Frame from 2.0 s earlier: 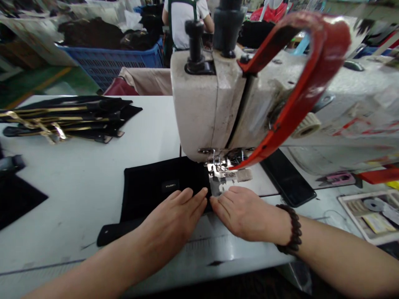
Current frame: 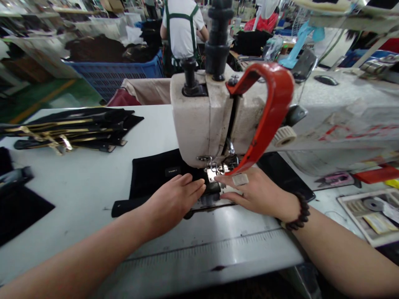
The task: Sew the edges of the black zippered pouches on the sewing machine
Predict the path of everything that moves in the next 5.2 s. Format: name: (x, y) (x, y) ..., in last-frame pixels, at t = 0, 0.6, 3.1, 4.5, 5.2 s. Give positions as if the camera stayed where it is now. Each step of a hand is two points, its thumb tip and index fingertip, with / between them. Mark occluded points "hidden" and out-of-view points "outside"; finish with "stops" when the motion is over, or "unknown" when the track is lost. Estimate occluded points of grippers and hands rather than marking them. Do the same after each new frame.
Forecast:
black pouch with gold zipper: (166, 177) (165, 171) (165, 164) stops
left hand: (188, 196)/(205, 188) (191, 188)/(205, 182) (194, 177)/(204, 175) (200, 180)/(206, 179) (197, 179)/(203, 177)
right hand: (221, 193)/(221, 187) (219, 184)/(212, 182) (219, 176)/(212, 180) unknown

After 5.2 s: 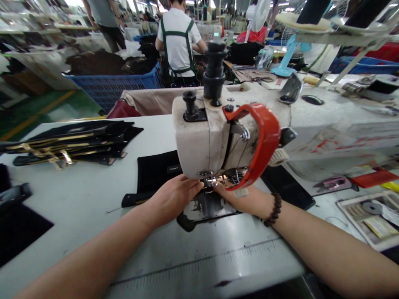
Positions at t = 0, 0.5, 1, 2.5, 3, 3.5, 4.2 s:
black pouch with gold zipper: (165, 174) outside (66, 134) (74, 131) stops
black pouch with gold zipper: (16, 216) (16, 216) (16, 216) hidden hidden outside outside
left hand: (198, 189)/(204, 186) (2, 148)/(69, 133) outside/(0, 126) unknown

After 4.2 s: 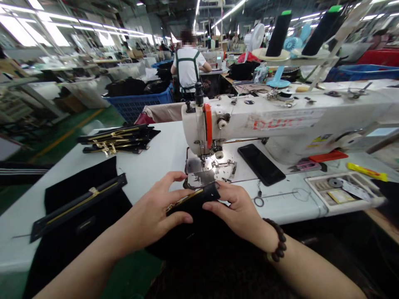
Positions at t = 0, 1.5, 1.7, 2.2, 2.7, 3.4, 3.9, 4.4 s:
black pouch with gold zipper: (187, 226) (184, 236) (182, 235) (184, 223) (163, 210) (171, 192) (171, 196) (184, 179)
left hand: (192, 212)/(197, 197) (193, 193)/(194, 197) (194, 193)/(195, 199) (192, 193)/(194, 198) (181, 178)/(178, 186) (196, 165)/(196, 170) (188, 164)/(187, 169) unknown
right hand: (203, 203)/(202, 208) (196, 202)/(198, 205) (196, 202)/(201, 203) (197, 199)/(205, 199) (205, 191)/(198, 187) (204, 185)/(197, 183) (201, 179)/(195, 180) (208, 176)/(204, 178)

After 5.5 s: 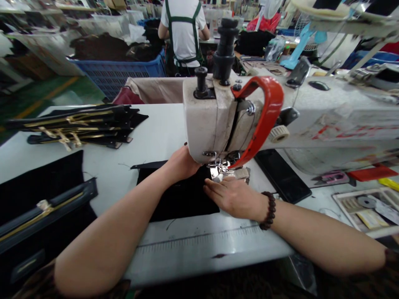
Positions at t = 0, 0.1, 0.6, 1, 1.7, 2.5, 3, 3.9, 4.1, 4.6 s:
black pouch with gold zipper: (179, 191) (179, 191) (178, 191) (178, 191) (178, 187) (174, 181) stops
left hand: (201, 160)/(203, 159) (201, 159)/(203, 159) (201, 158)/(203, 157) (201, 158)/(203, 157) (199, 155)/(203, 154) (186, 181)/(193, 175) (188, 184)/(196, 177) (203, 209)/(213, 203) stops
right hand: (213, 194)/(205, 189) (213, 194)/(205, 190) (212, 193)/(204, 189) (212, 194)/(205, 190) (211, 190)/(203, 187) (224, 163)/(225, 166) (219, 181)/(222, 175) (219, 213)/(229, 214) (223, 206)/(221, 204) (219, 209)/(216, 207)

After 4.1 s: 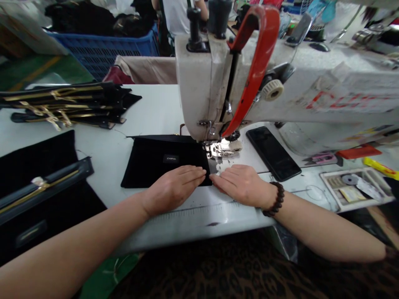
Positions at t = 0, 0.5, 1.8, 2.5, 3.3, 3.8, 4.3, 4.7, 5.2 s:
black pouch with gold zipper: (168, 161) (168, 160) (165, 137) (165, 135) (163, 180) (185, 188) (187, 195) stops
left hand: (197, 184)/(208, 179) (199, 185)/(207, 181) (194, 158)/(203, 158) (197, 150)/(202, 152) (200, 164)/(196, 165) (196, 245)/(209, 199) (188, 227)/(203, 204) (196, 242)/(216, 226) (201, 245)/(215, 226)
right hand: (217, 181)/(215, 180) (213, 184)/(211, 183) (211, 164)/(207, 162) (214, 165)/(208, 162) (212, 166)/(207, 164) (231, 208)/(227, 201) (228, 235)/(221, 229) (228, 241)/(228, 246) (229, 242)/(228, 247)

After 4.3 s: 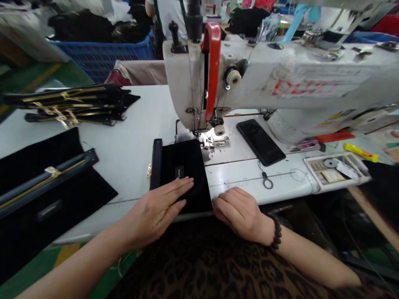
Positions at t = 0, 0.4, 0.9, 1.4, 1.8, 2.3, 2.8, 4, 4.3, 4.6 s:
black pouch with gold zipper: (181, 176) (181, 179) (181, 179) (180, 176) (180, 172) (177, 155) (176, 139) (169, 122) (166, 122) (161, 159)
left hand: (182, 201)/(195, 183) (189, 214)/(206, 202) (193, 217)/(206, 203) (191, 222)/(206, 207) (194, 219)/(205, 205) (188, 191)/(199, 182) (184, 168)/(196, 163) (187, 142)/(192, 144) (187, 146)/(191, 146) (192, 178)/(195, 156)
right hand: (216, 208)/(211, 204) (216, 212)/(217, 219) (217, 213)/(217, 219) (218, 214)/(212, 214) (212, 209)/(210, 211) (208, 189)/(202, 184) (204, 173)/(199, 163) (199, 157)/(199, 150) (199, 156)/(199, 150) (204, 166)/(204, 162)

